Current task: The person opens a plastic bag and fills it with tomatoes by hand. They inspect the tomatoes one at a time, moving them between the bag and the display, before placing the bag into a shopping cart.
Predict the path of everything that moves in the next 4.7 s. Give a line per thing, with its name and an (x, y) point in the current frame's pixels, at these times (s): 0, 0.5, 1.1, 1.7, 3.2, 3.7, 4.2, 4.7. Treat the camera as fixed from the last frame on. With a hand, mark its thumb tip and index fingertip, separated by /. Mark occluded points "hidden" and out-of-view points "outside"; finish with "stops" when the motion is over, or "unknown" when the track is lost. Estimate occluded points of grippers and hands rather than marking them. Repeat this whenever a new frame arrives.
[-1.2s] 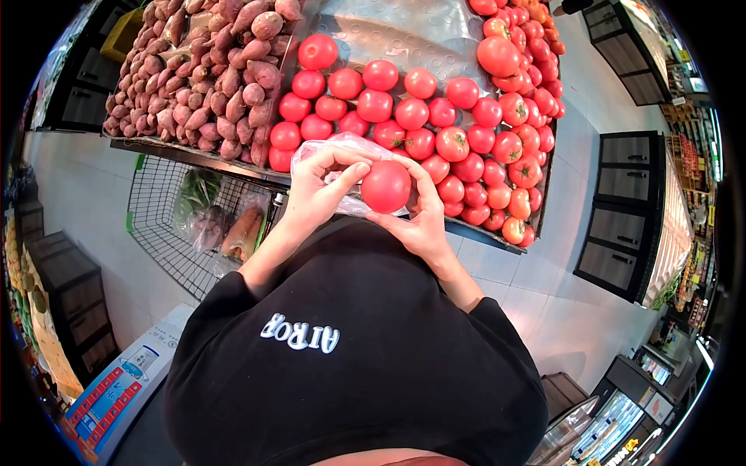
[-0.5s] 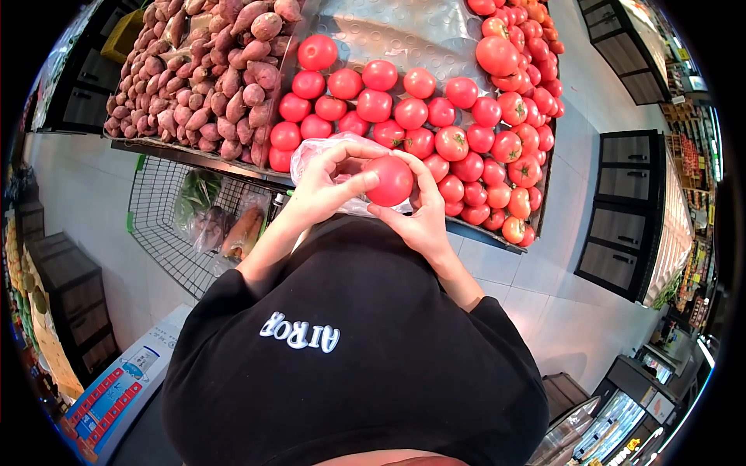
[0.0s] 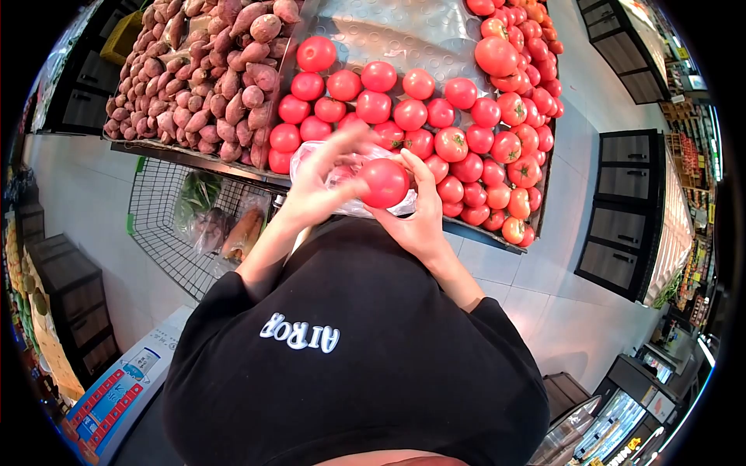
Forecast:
red tomato: (384, 183) (377, 181) (360, 184) (361, 180) (395, 172) (404, 175) (403, 177) (406, 182)
left hand: (371, 187)/(366, 124) (383, 220)/(377, 160) (374, 195)/(373, 157) (349, 147)/(366, 147) (388, 196)/(377, 139) (391, 207)/(386, 150) (394, 209)/(385, 148) (393, 210)/(392, 159)
right hand: (367, 207)/(403, 152) (372, 209)/(418, 157) (367, 214)/(388, 168) (362, 206)/(380, 156) (380, 198)/(420, 144) (440, 173)/(394, 153) (432, 161)/(378, 158) (436, 160)/(384, 166)

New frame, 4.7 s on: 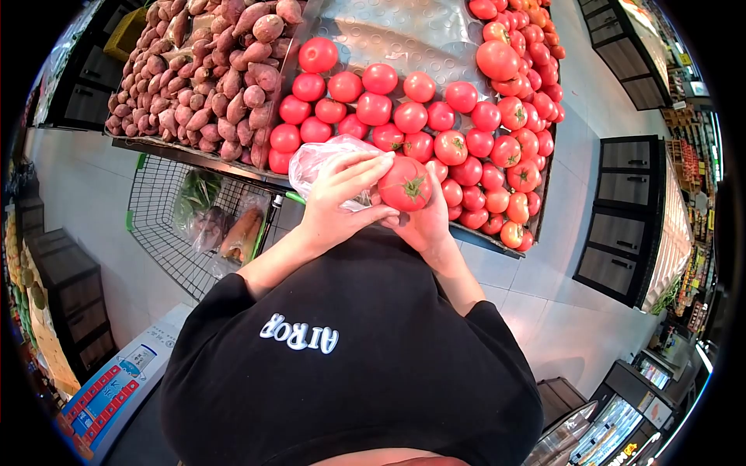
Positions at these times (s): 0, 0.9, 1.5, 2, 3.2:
red tomato: (404, 184) (403, 140) (346, 49) (348, 54) (343, 60)
clear plastic bag: (340, 172) (345, 174) (355, 186) (343, 186) (329, 167)
left hand: (390, 212)/(391, 161) (367, 185)/(363, 176) (343, 186)/(350, 176) (349, 201)/(347, 193) (327, 212)/(333, 187)
right hand: (435, 163)/(382, 168) (420, 132)/(404, 122) (344, 65)/(347, 33) (351, 72)/(340, 43) (374, 201)/(377, 156)

